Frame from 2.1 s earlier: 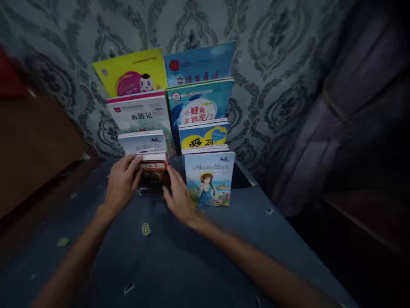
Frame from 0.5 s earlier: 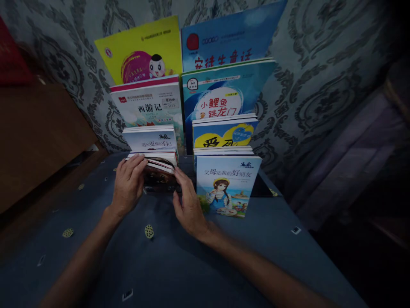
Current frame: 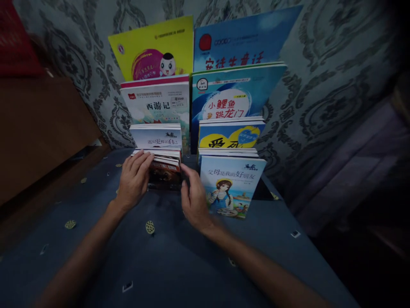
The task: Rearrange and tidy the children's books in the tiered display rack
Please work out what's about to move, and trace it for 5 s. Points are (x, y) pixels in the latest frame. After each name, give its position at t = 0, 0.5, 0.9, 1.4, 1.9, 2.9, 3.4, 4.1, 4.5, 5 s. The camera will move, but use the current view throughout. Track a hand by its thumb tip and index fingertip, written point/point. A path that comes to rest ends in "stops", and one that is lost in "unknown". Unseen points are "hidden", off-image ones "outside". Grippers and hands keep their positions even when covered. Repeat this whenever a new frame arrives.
bunch of small books with an orange and black animal cover: (163, 172) (163, 173) (161, 173) (153, 173) (147, 173) (146, 172) (147, 173) (148, 172) (149, 173) (151, 174)
left hand: (146, 170)/(155, 154) (145, 172)/(155, 157) (145, 172)/(155, 156) (133, 165)/(134, 154) (130, 162)/(132, 159) (133, 159)/(137, 155) (134, 158)/(138, 156) (134, 155)/(138, 153) (129, 158)/(133, 149) (136, 159)/(137, 150)
right hand: (185, 180)/(177, 163) (187, 162)/(178, 152) (181, 160)/(174, 155) (168, 162)/(159, 156) (155, 164)/(143, 156) (152, 166)/(141, 161) (154, 167)/(140, 159) (156, 164)/(145, 158) (160, 164)/(149, 156) (161, 163)/(151, 151)

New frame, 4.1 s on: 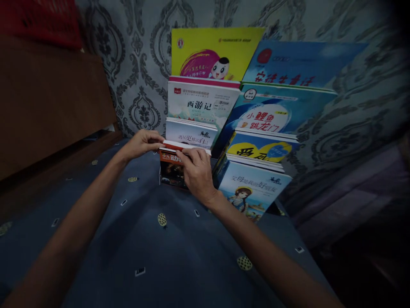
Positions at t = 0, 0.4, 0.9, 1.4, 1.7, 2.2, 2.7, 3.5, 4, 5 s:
right hand: (185, 160)/(174, 152) (188, 160)/(178, 151) (189, 160)/(181, 147) (197, 165)/(191, 150) (197, 167)/(213, 149) (197, 166)/(207, 150) (199, 163)/(208, 147) (207, 158)/(203, 147) stops

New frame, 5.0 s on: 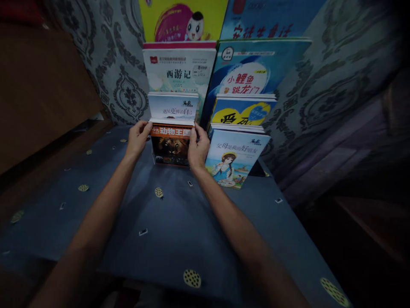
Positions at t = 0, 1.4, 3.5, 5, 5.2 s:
light blue book with a girl in a straw hat: (233, 157) (233, 157) (254, 181) (261, 172) (254, 169)
left hand: (152, 122)/(152, 129) (183, 189)/(188, 182) (227, 197)/(225, 199) (238, 187)/(231, 186) (229, 181)/(225, 181)
right hand: (193, 129)/(190, 122) (213, 185)/(203, 177) (273, 170)/(262, 178) (290, 166)/(275, 162) (283, 166)/(269, 162)

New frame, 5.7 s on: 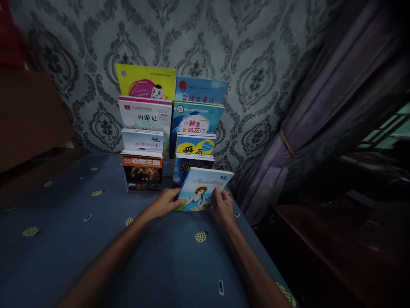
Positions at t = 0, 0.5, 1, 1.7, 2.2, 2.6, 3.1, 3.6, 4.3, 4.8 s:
light blue book with a girl in a straw hat: (203, 189) (199, 195) (201, 198) (194, 192) (195, 190) (204, 197) (210, 195) (216, 157) (220, 122) (212, 127)
left hand: (187, 202)/(189, 198) (188, 202)/(191, 199) (189, 204)/(191, 202) (185, 196)/(189, 195) (185, 194)/(189, 193) (176, 160)/(184, 160) (159, 121)/(163, 118) (161, 126)/(165, 126) (175, 138)/(181, 138) (184, 140)/(179, 142)
right hand: (215, 187)/(209, 184) (236, 151)/(220, 157) (192, 153)/(189, 155) (230, 161)/(208, 168) (216, 177)/(207, 180) (217, 185)/(211, 190) (224, 187)/(219, 190) (230, 152)/(228, 153) (236, 118)/(232, 118) (225, 122)/(225, 121)

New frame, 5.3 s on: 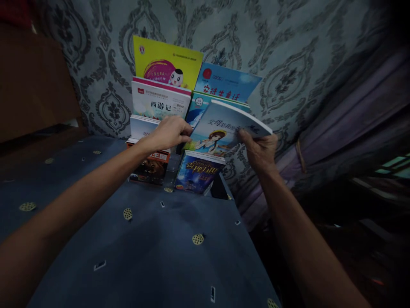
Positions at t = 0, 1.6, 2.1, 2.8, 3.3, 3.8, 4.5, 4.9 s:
light blue book with a girl in a straw hat: (222, 130) (218, 136) (246, 114) (206, 173) (206, 175) (201, 181) (203, 168) (203, 167)
left hand: (190, 140)/(183, 142) (205, 125)/(207, 117) (217, 94)/(234, 76) (192, 161)/(199, 153) (188, 162)/(195, 152) (182, 179)/(181, 177) (181, 175)/(179, 171) (183, 174)/(181, 172)
right hand: (237, 131)/(237, 132) (230, 138)/(234, 142) (267, 119)/(265, 128) (223, 173)/(221, 174) (220, 174)/(219, 168) (203, 185)/(206, 192) (205, 184)/(203, 183) (207, 184)/(204, 185)

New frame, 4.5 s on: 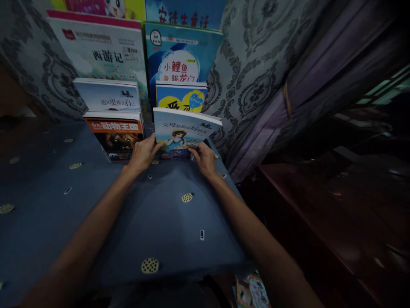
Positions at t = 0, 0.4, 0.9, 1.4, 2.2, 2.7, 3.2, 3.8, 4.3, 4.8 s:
light blue book with a girl in a straw hat: (183, 132) (183, 130) (181, 128) (193, 139) (168, 182) (187, 160) (107, 19) (100, 60) (106, 78) (106, 80)
bunch of small books with an orange and black animal cover: (118, 138) (118, 138) (118, 138) (118, 138) (129, 136) (127, 136) (123, 138) (119, 137) stops
left hand: (161, 144)/(159, 140) (162, 142)/(161, 141) (162, 143)/(161, 142) (163, 148)/(162, 146) (129, 122)/(122, 107) (129, 126)/(121, 118) (123, 121)/(119, 113) (95, 93)/(88, 95) (99, 106)/(90, 110) (92, 95)/(85, 94)
right hand: (189, 148)/(187, 147) (190, 147)/(188, 149) (189, 148)/(192, 152) (190, 148)/(195, 158) (188, 176)/(178, 176) (189, 162)/(194, 178) (134, 66)/(141, 83) (126, 85)/(133, 94) (133, 89)/(133, 87) unknown

